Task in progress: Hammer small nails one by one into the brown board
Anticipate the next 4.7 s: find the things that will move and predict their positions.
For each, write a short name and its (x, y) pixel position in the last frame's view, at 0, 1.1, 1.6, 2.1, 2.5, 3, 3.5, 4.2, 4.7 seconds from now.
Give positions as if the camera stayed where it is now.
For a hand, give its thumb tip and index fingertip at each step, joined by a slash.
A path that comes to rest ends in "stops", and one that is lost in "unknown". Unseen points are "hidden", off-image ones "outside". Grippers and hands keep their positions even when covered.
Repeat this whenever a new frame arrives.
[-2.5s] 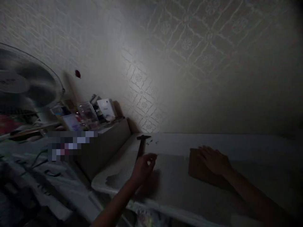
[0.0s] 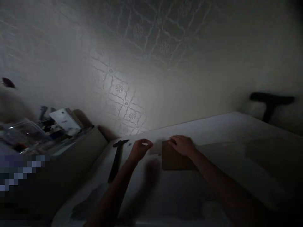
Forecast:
dark hammer: (116, 160) (116, 160) (116, 160) (116, 160) (116, 160) (112, 164) (135, 151) (194, 128) (189, 139)
small metal nail: (152, 145) (166, 152) (167, 152) (166, 149) (167, 151) (169, 152) hidden hidden hidden
left hand: (151, 144)/(152, 145) (166, 152)/(167, 154) (167, 153)/(168, 154) (164, 149)/(165, 149) (127, 161)/(121, 155) (113, 163)/(114, 164) (139, 154)/(140, 148) (174, 154)/(168, 143) (172, 158)/(167, 147)
right hand: (169, 142)/(170, 140) (173, 139)/(170, 140) (172, 139)/(170, 140) (173, 138)/(171, 137) (176, 136)/(172, 135) (176, 138)/(174, 136) (169, 139)/(167, 137) (186, 123)/(185, 122) (178, 138)/(176, 136)

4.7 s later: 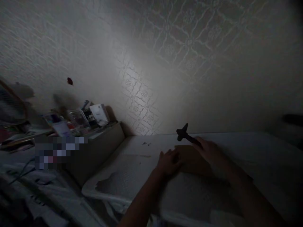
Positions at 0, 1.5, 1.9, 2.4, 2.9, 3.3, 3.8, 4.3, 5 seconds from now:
dark hammer: (205, 148) (200, 155) stops
right hand: (193, 145)/(191, 143) (188, 152)/(185, 147) stops

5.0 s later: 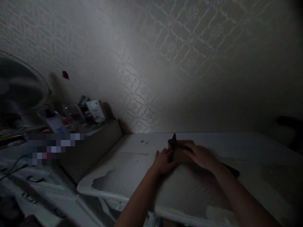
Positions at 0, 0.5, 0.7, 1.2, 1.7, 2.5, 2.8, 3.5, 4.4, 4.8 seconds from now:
dark hammer: (197, 153) (198, 153) (199, 153) (198, 153) (197, 153) (198, 153) (198, 154) (198, 153) (210, 158) (208, 155)
left hand: (181, 163)/(175, 152) (180, 163)/(175, 150) (181, 163)/(175, 151) (181, 163)/(175, 151) (181, 163)/(175, 152) (181, 163)/(175, 151) (181, 163)/(175, 151) (181, 163)/(175, 151) (164, 150)/(163, 144) (140, 145)/(139, 141)
right hand: (186, 151)/(183, 147) (186, 150)/(183, 146) (186, 150)/(183, 145) (185, 150)/(182, 146) (185, 152)/(182, 147) (186, 151)/(183, 147) (186, 151)/(183, 147) (186, 150)/(183, 147) (196, 149)/(198, 150) (197, 150)/(199, 151)

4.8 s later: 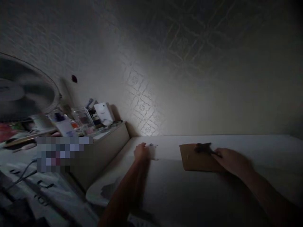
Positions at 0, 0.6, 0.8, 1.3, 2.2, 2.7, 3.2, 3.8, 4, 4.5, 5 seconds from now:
dark hammer: (228, 161) (228, 163) (232, 167) (231, 164) (232, 162) (223, 163) stops
small metal nail: hidden hidden (158, 142) (188, 151) (189, 153) (186, 152) stops
left hand: (149, 148)/(147, 144) (151, 145)/(150, 147) (158, 142)/(157, 144) (191, 152)/(190, 153) (190, 153)/(190, 154) (185, 153)/(189, 150) stops
right hand: (214, 154)/(215, 156) (214, 155)/(214, 156) (213, 155)/(214, 155) (213, 155)/(213, 154) (212, 153)/(213, 152) (204, 155)/(201, 149) stops

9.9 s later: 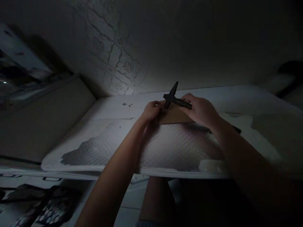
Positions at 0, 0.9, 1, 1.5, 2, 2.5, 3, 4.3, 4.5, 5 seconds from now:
dark hammer: (199, 110) (202, 109) (204, 109) (204, 113) (205, 118) stops
left hand: (161, 108)/(163, 107) (162, 108)/(164, 107) (162, 107)/(164, 107) (164, 109)/(165, 108) (161, 107)/(163, 107) (138, 103)/(139, 100) (123, 105)/(123, 106) (163, 100)/(164, 102) (165, 101)/(166, 103) (165, 104)/(165, 107)
right hand: (181, 108)/(181, 102) (184, 107)/(185, 100) (186, 107)/(187, 100) (189, 107)/(191, 108) (179, 108)/(178, 102) (175, 112)/(171, 110) stops

